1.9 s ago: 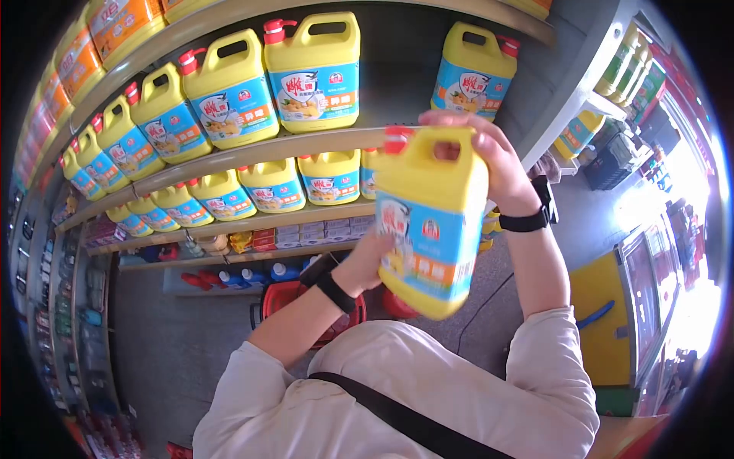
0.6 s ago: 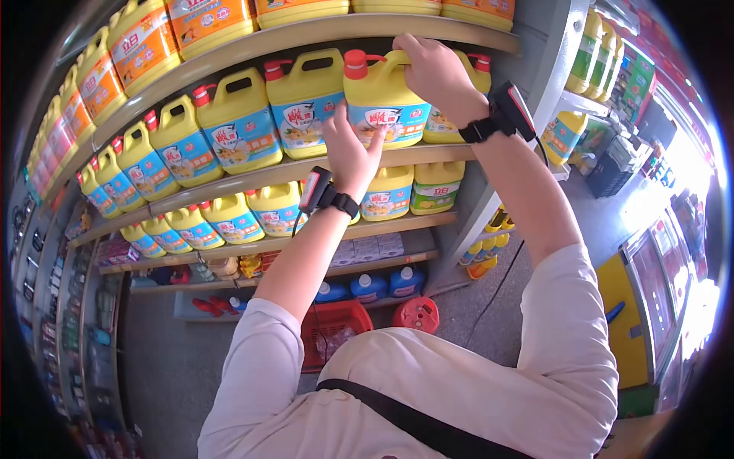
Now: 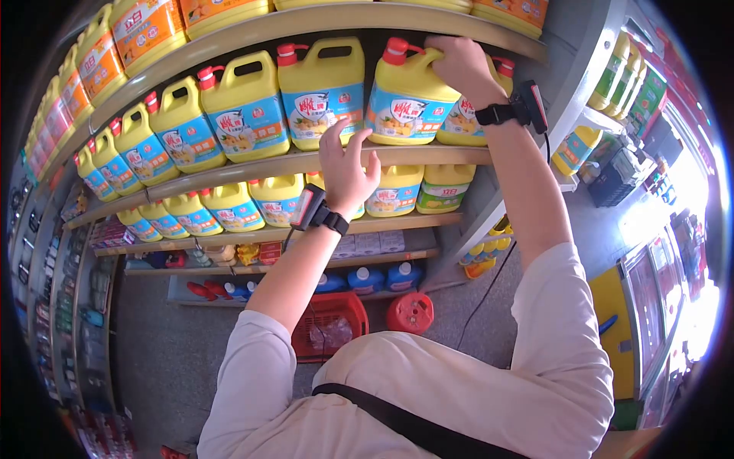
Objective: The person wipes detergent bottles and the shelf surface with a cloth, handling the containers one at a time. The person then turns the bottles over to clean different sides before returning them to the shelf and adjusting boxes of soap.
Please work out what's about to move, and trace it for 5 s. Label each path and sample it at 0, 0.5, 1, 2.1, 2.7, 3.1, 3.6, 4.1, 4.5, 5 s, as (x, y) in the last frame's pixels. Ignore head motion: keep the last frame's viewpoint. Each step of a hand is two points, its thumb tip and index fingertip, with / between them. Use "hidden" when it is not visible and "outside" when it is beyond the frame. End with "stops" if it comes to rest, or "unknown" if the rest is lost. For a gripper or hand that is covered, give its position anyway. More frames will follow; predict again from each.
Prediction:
large yellow detergent jug with red pump: (411, 98) (402, 91) (395, 132) stops
large yellow detergent jug with red pump: (468, 112) (468, 112) (471, 100) (525, 286) (385, 241) (377, 229) (370, 253) (376, 259) stops
left hand: (371, 150)/(367, 128) (373, 80)/(382, 44) (369, 75)/(385, 44) (472, 247)/(465, 219) (369, 242)/(365, 226) (380, 258)/(329, 211) (332, 237)/(340, 225) (340, 255)/(338, 228) (340, 254)/(338, 228) (344, 256)/(344, 227)
right hand: (434, 61)/(424, 45) (418, 50)/(412, 32) (463, 55)/(470, 52) (629, 196)/(604, 212) (434, 256)/(400, 235) (392, 263)/(408, 217) (404, 273)/(373, 253) (408, 281)/(375, 266) (408, 282)/(375, 266) (410, 283)/(386, 250)

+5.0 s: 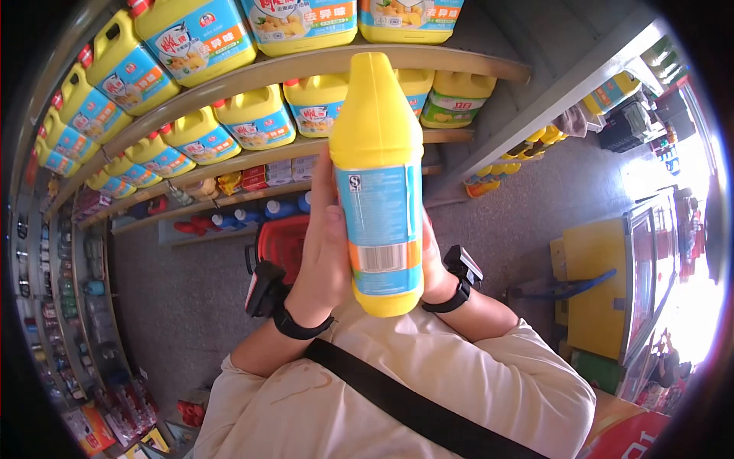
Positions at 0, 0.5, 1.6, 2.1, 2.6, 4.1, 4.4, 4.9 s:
large yellow detergent jug with red pump: (378, 187) (428, 144) (435, 170) (444, 176) (458, 182) (569, 55) (561, 20) outside
left hand: (330, 205)/(331, 154) (422, 228)/(373, 149) (441, 288)/(388, 161) (444, 281)/(411, 156) (454, 282)/(433, 168) (534, 87)/(507, 19) (537, 58)/(511, 5) (541, 57)/(546, 24)
right hand: (425, 235)/(389, 179) (422, 227)/(494, 156) (481, 235)/(411, 174) (493, 246)/(420, 173) unknown

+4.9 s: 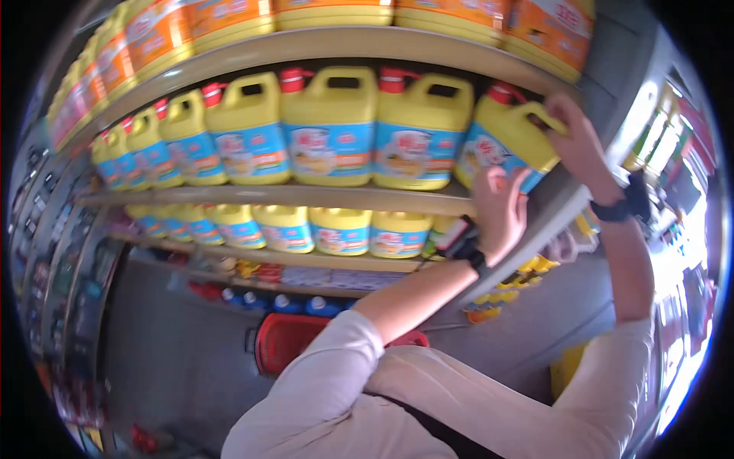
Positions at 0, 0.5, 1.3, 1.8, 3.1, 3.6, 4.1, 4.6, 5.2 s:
large yellow detergent jug with red pump: (507, 143) (507, 147) (497, 147) (502, 151) (492, 152) stops
small yellow detergent jug with red cap: (202, 224) (202, 224) (202, 224) (202, 224) (202, 224) (202, 224) (202, 224) (192, 224) (160, 246)
left hand: (519, 198)/(522, 167) (513, 199)/(523, 183) (409, 303)/(423, 296) (313, 344)/(319, 340) (249, 421)/(250, 416) (206, 375)/(207, 372) (162, 287)/(159, 277) (154, 235)/(152, 218) (162, 254)/(163, 245)
right hand: (555, 130)/(552, 111) (550, 132)/(536, 107) (536, 108)/(536, 108) (539, 115)/(547, 117) (379, 451)/(382, 454) (222, 375)/(225, 373) (185, 261)/(185, 244) (177, 215)/(186, 204) (145, 252)/(160, 249)

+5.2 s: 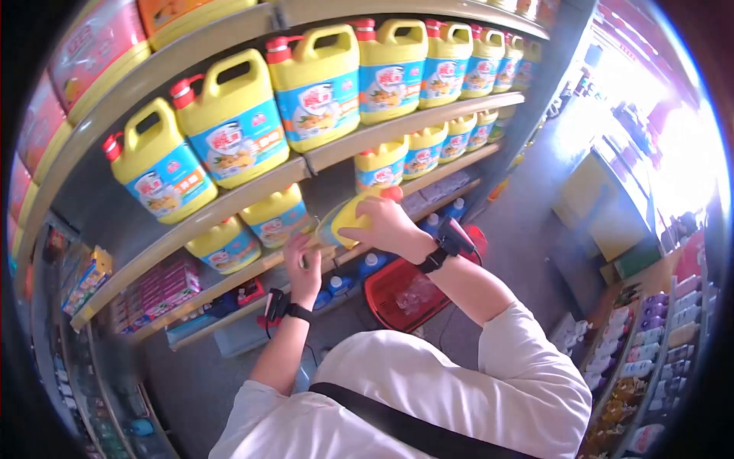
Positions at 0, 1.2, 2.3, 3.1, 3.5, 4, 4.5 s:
small yellow detergent jug with red cap: (350, 220) (345, 190) (332, 184) stops
small yellow detergent jug with red cap: (276, 216) (276, 216) (276, 216) (271, 228) (295, 264) (314, 282) (275, 225)
left hand: (316, 251)/(309, 240) (340, 215)/(313, 195) (335, 205)/(305, 194) (297, 328)/(298, 325) (288, 307)/(274, 295) (315, 309)/(300, 282) (277, 250)/(252, 232)
right hand: (345, 236)/(360, 219) (355, 209)/(363, 179) (340, 187)/(353, 188) (254, 239)/(257, 214) (280, 259)/(299, 257) (318, 242)/(313, 252) (294, 243)/(292, 212)

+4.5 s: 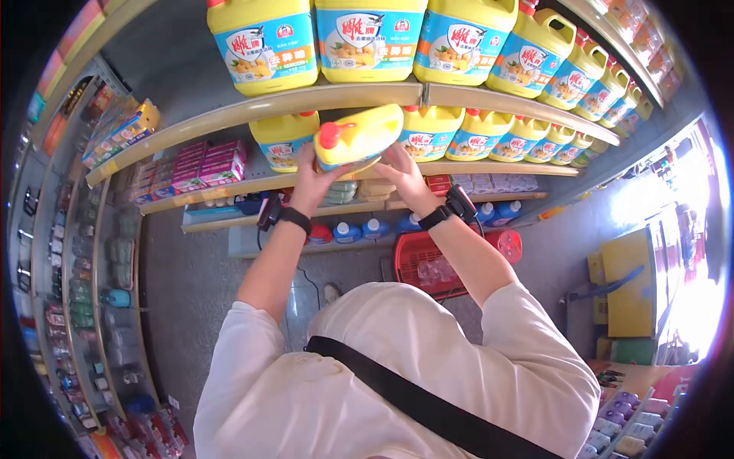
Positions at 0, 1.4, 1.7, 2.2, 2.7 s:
small yellow detergent jug with red cap: (283, 141) (283, 141) (289, 142) (296, 198) (312, 276)
left hand: (350, 165)/(330, 137) (289, 153)/(247, 145) (284, 153)/(269, 128) (308, 225)/(277, 208) (303, 297)/(283, 284)
right hand: (374, 165)/(381, 135) (366, 196)/(374, 180) (358, 227)/(367, 212) (307, 261)/(336, 199) (340, 301)/(312, 278)

